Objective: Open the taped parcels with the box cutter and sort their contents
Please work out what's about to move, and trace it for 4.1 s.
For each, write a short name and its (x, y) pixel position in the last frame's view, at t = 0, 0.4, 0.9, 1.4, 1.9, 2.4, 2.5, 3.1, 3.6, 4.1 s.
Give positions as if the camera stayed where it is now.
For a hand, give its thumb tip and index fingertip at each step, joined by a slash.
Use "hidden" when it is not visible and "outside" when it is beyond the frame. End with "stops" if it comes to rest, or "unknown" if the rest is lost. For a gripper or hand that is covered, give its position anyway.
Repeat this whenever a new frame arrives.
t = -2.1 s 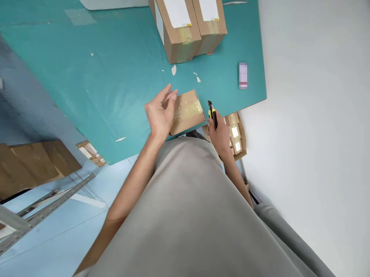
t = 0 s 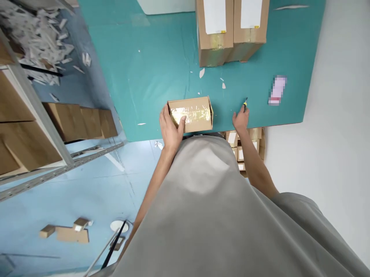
small taped cardboard parcel: (190, 115) (187, 115) (186, 115) (190, 114) (222, 112) (204, 106) (205, 111) (204, 107) (204, 110) (206, 109)
yellow and black box cutter: (245, 107) (255, 112) stops
crumpled white packing paper: hidden hidden hidden hidden hidden hidden hidden (195, 110) (195, 110) (196, 102)
left hand: (185, 117)/(167, 102) (184, 117)/(165, 103) (183, 116)/(163, 103) (186, 115)/(166, 100) (199, 103)/(190, 100) (185, 106)/(180, 106) (183, 109)/(181, 114) (200, 129)/(197, 111) (187, 128)/(178, 111) (204, 117)/(208, 107)
right hand: (233, 110)/(240, 105) (210, 116)/(206, 113) (222, 104)/(218, 108) (205, 114)/(211, 102) (248, 108)/(245, 106) unknown

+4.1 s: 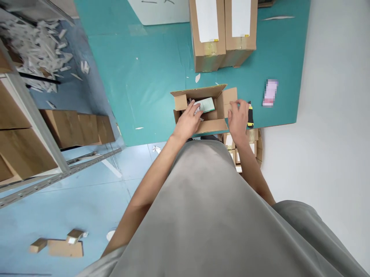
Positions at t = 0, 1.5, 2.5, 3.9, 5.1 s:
small taped cardboard parcel: (202, 112) (198, 118) stops
crumpled white packing paper: (191, 105) (194, 115) (59, 130) hidden hidden
green and pink product box: (205, 105) (205, 105) (205, 105) (198, 108) (177, 92)
left hand: (201, 119)/(204, 110) (191, 108)/(195, 106) (104, 126)/(87, 114) (189, 113)/(189, 99) (179, 121)/(184, 108)
right hand: (230, 110)/(227, 101) (196, 117)/(194, 110) (106, 123)/(94, 112) (200, 107)/(197, 102) (179, 78)/(187, 28)

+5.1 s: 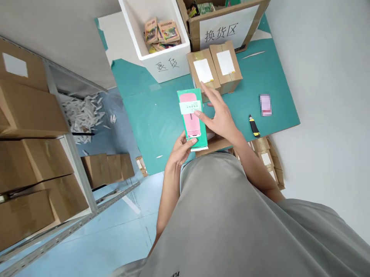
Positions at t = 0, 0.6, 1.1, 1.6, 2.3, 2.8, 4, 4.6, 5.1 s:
green and pink product box: (193, 119) (209, 121) (206, 127) (203, 129) (194, 133) (195, 129) (199, 124) (197, 118) (201, 119)
left hand: (198, 139)/(198, 129) (191, 135)/(183, 126) (197, 125)/(189, 123) (188, 113)/(190, 114) (183, 128)/(178, 117) (182, 125)/(170, 115) (183, 118)/(178, 109) (190, 122)/(185, 114) (190, 120)/(188, 117)
right hand: (195, 109)/(196, 81) (226, 111)/(225, 106) (212, 141)/(220, 117) unknown

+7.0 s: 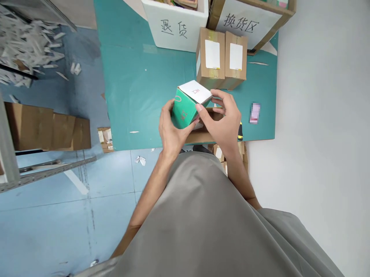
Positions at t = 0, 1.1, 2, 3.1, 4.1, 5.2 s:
green and pink product box: (190, 105) (194, 120) (197, 122) (200, 122) (199, 129) (204, 102)
left hand: (201, 120)/(176, 98) (202, 137)/(194, 107) (207, 138)/(202, 110) (209, 139)/(206, 110) (207, 147)/(203, 116) (195, 128)/(185, 114)
right hand: (198, 105)/(206, 87) (217, 119)/(210, 123) (220, 127)/(218, 129) (224, 124)/(219, 128) (223, 135)/(221, 134) (212, 87)/(217, 77)

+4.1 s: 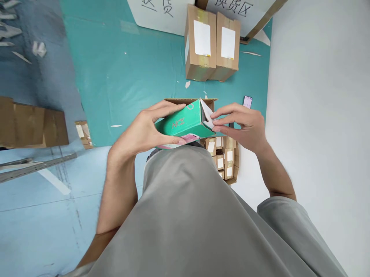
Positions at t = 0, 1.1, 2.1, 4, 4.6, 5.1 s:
green and pink product box: (185, 122) (190, 93) (159, 92) outside outside outside
left hand: (194, 143)/(190, 108) (181, 122)/(171, 105) (145, 118)/(136, 109) outside (226, 17)/(214, 9) (150, 108)/(158, 117)
right hand: (212, 130)/(210, 128) (200, 74)/(206, 64) (170, 62)/(179, 59) outside (256, 16)/(255, 11) (214, 111)/(203, 115)

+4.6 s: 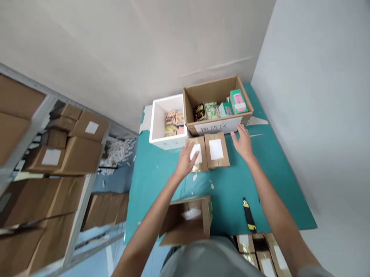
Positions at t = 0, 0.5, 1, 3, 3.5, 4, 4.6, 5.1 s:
small taped cardboard parcel: (188, 221) (191, 223) (183, 203) (178, 200) (180, 199) (177, 210) (200, 247) outside
left hand: (200, 151)/(196, 144) (161, 215)/(170, 216) (157, 216)/(168, 214) (164, 222)/(161, 225) (172, 221)/(164, 220) unknown
right hand: (231, 133)/(232, 125) (215, 213)/(212, 209) unknown

